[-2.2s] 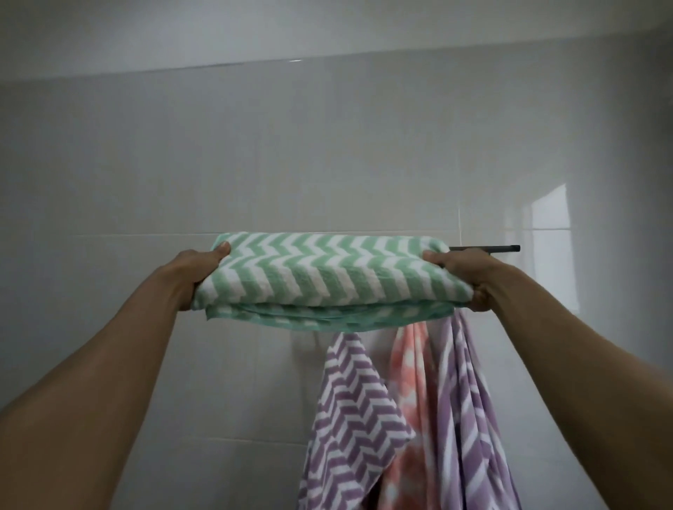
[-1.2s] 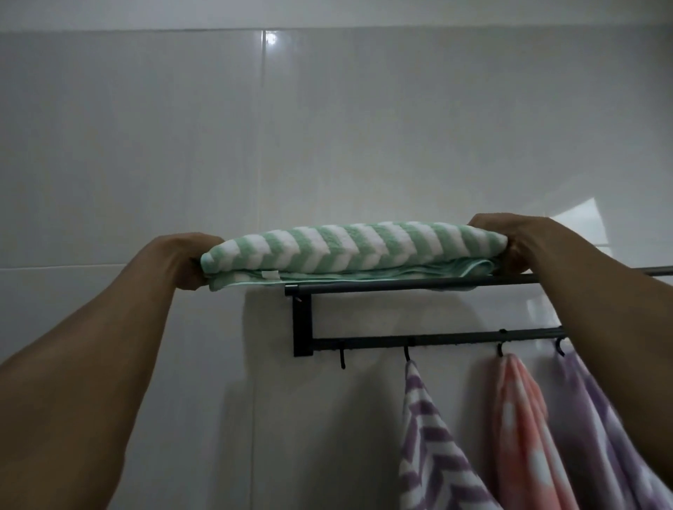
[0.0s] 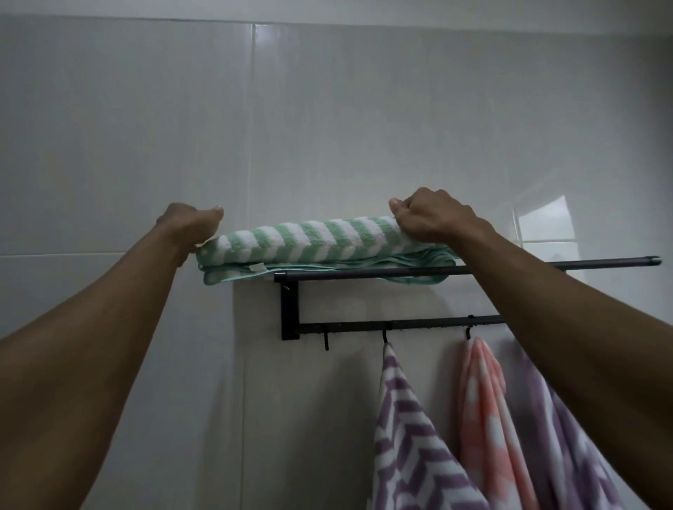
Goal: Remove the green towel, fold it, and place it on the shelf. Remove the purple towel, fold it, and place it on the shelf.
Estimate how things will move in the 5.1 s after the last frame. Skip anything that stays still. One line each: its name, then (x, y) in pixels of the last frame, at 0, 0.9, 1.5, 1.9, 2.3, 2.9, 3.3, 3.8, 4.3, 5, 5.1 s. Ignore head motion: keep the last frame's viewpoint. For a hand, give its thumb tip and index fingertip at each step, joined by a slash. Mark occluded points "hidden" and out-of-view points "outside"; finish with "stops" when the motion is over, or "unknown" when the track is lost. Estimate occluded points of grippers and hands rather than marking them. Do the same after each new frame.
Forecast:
purple and white chevron towel: (415, 452) (415, 452) (415, 452) outside outside outside outside outside hidden outside outside
left hand: (225, 207)/(208, 231) (404, 380)/(407, 405) (415, 503)/outside (391, 392)/(394, 400) (384, 373)/(389, 373) (373, 391)/(373, 392) (371, 464)/(381, 451) outside outside outside outside
right hand: (392, 198)/(407, 219) (576, 399)/(554, 393) (524, 494)/(521, 496) (424, 416)/(419, 413) (402, 377)/(395, 370) (394, 428)/(394, 431) (431, 442)/(439, 458) outside outside outside outside

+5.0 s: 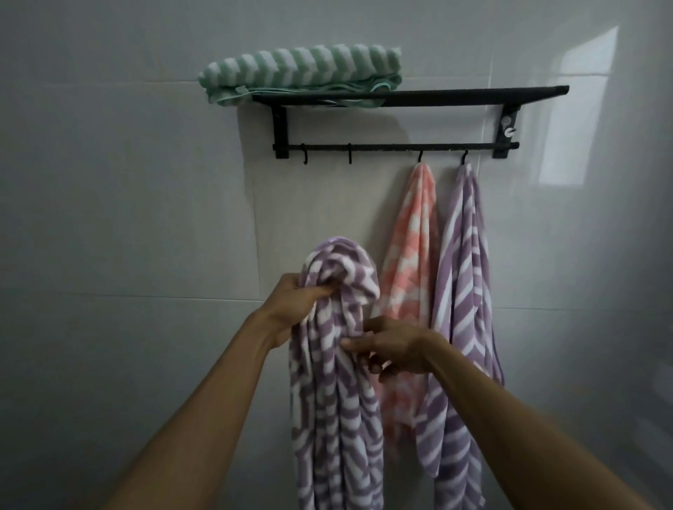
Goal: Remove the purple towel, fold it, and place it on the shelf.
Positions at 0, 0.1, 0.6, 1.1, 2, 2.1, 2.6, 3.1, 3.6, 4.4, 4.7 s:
purple and white chevron towel: (336, 379) (336, 378) (385, 367) (395, 380) (424, 378) (416, 377) (420, 377) (428, 375) (438, 373) (448, 391) (446, 399)
left hand: (337, 285)/(339, 288) (338, 294)/(341, 295) (370, 322)/(377, 298) (378, 267)/(376, 271) (436, 247)/(429, 278) (450, 243)/(437, 279) (419, 288)/(414, 296) (398, 281)/(396, 295) (399, 294)/(396, 302) (408, 316)/(395, 326) (443, 284)/(446, 293)
right hand: (344, 349)/(343, 343) (357, 325)/(355, 329) (434, 246)/(426, 263) (456, 299)/(431, 276) (432, 292)/(431, 270) (435, 275)/(435, 273) (459, 266)/(454, 272) (462, 249)/(455, 255) (463, 258)/(462, 263) (482, 260)/(478, 269) (443, 308)/(430, 289)

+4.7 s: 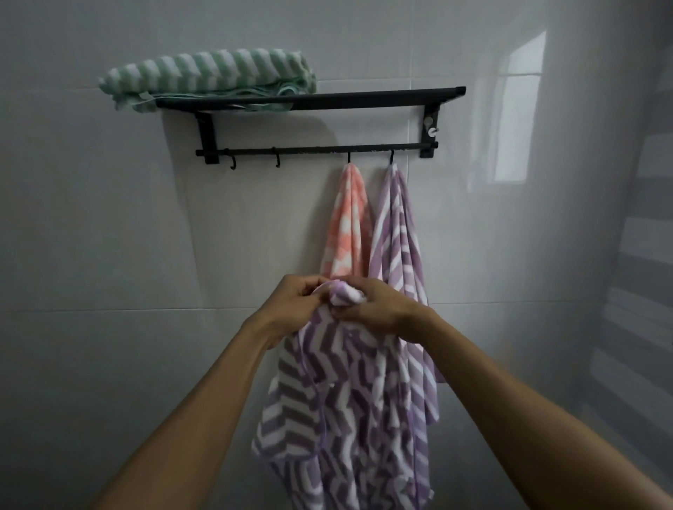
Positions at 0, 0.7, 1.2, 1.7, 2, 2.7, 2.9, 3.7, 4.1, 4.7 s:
purple and white chevron towel: (342, 400) (354, 385) (364, 398) (352, 400) (351, 404) (362, 408) (348, 404) (316, 401) stops
left hand: (338, 286)/(342, 294) (281, 306)/(273, 324) (339, 304)/(342, 299) (324, 297)/(327, 283) (319, 296)/(322, 286) (325, 298)/(328, 289) (294, 280)/(301, 268) (208, 292)/(224, 298) (240, 284)/(238, 287) (232, 274)/(224, 281)
right hand: (339, 309)/(331, 291) (399, 267)/(406, 271) (345, 283)/(356, 292) (345, 312)/(333, 289) (333, 293)/(340, 297) (328, 292)/(346, 305) (338, 351)/(350, 353) (405, 281)/(409, 269) (411, 294)/(418, 265) (398, 293)/(406, 282)

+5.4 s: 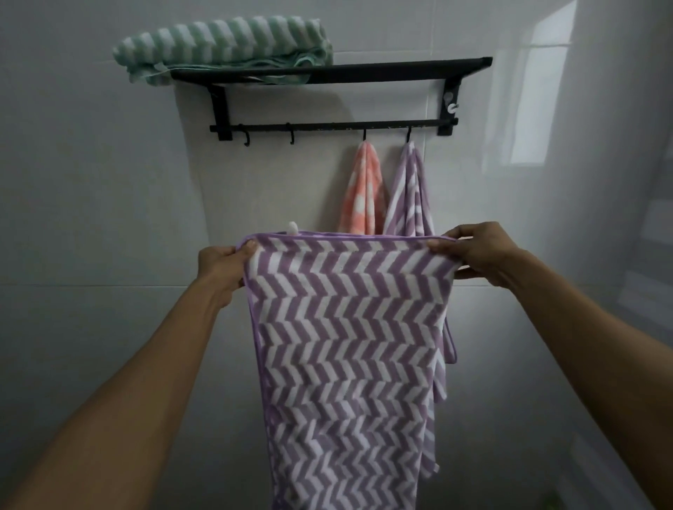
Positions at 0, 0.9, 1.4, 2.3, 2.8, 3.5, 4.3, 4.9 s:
purple and white chevron towel: (345, 368) (359, 367) (372, 379) (349, 385) (351, 387) (367, 395) (362, 386) (360, 399)
left hand: (256, 240)/(255, 251) (281, 278)/(279, 292) (291, 309)/(295, 315) (259, 255)/(267, 262) (269, 260)/(276, 266) (277, 288)/(277, 287) (292, 288)/(293, 289) (269, 289)/(259, 297)
right hand: (426, 245)/(438, 248) (438, 278)/(433, 291) (464, 227)/(455, 242) (416, 315)/(410, 319) (407, 311)/(406, 306) (433, 290)/(428, 292) (445, 289)/(432, 290) (430, 297)/(435, 296)

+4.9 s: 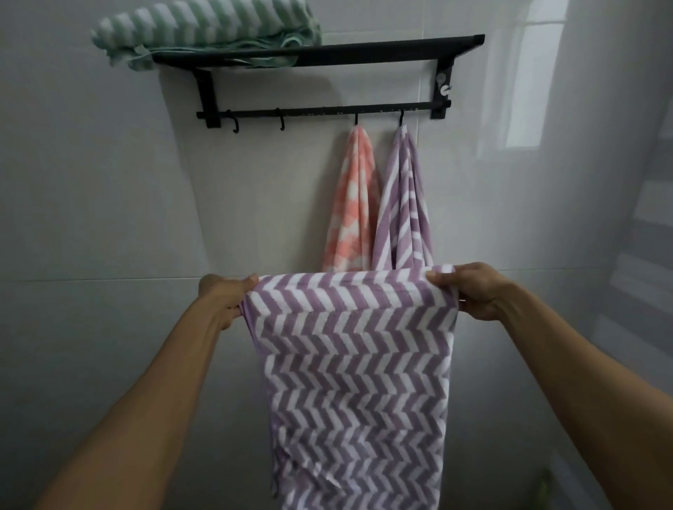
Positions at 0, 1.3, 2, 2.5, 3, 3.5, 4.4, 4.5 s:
purple and white chevron towel: (355, 384) (342, 386) (344, 392) (344, 372) (332, 382) (331, 378) (326, 341) (326, 344)
left hand: (262, 277)/(252, 286) (256, 258)/(250, 259) (265, 299)/(252, 282) (266, 283)/(265, 284) (261, 286)/(258, 301) (262, 299)/(257, 302) (254, 260)/(236, 254) (251, 262)/(235, 256)
right hand: (423, 281)/(428, 281) (427, 257)/(435, 253) (426, 282)/(429, 270) (419, 279)/(427, 276) (418, 289)/(414, 300) (413, 304)/(405, 309) (406, 273)/(414, 248) (408, 277)/(414, 246)

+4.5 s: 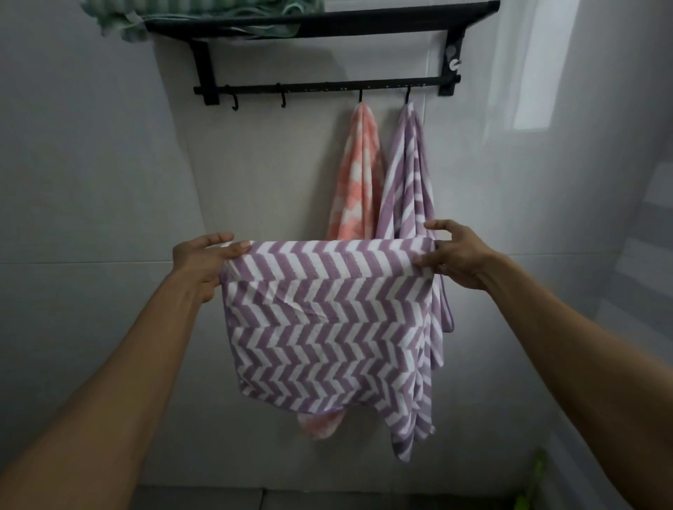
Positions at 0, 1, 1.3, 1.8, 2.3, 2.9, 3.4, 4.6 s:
purple and white chevron towel: (329, 326) (325, 336) (323, 338) (323, 342) (316, 308) (319, 341) (328, 362) (321, 274)
left hand: (252, 243)/(236, 237) (252, 295)/(242, 263) (248, 272)/(237, 253) (250, 282)/(243, 271) (256, 243)/(243, 240) (248, 286)/(252, 298) (256, 333)/(258, 322) (225, 235)/(234, 262)
right hand: (413, 259)/(419, 228) (417, 275)/(409, 261) (414, 275)/(410, 260) (418, 284)/(418, 280) (408, 273)/(407, 263) (403, 289)/(393, 298) (404, 324)/(397, 328) (414, 252)/(413, 243)

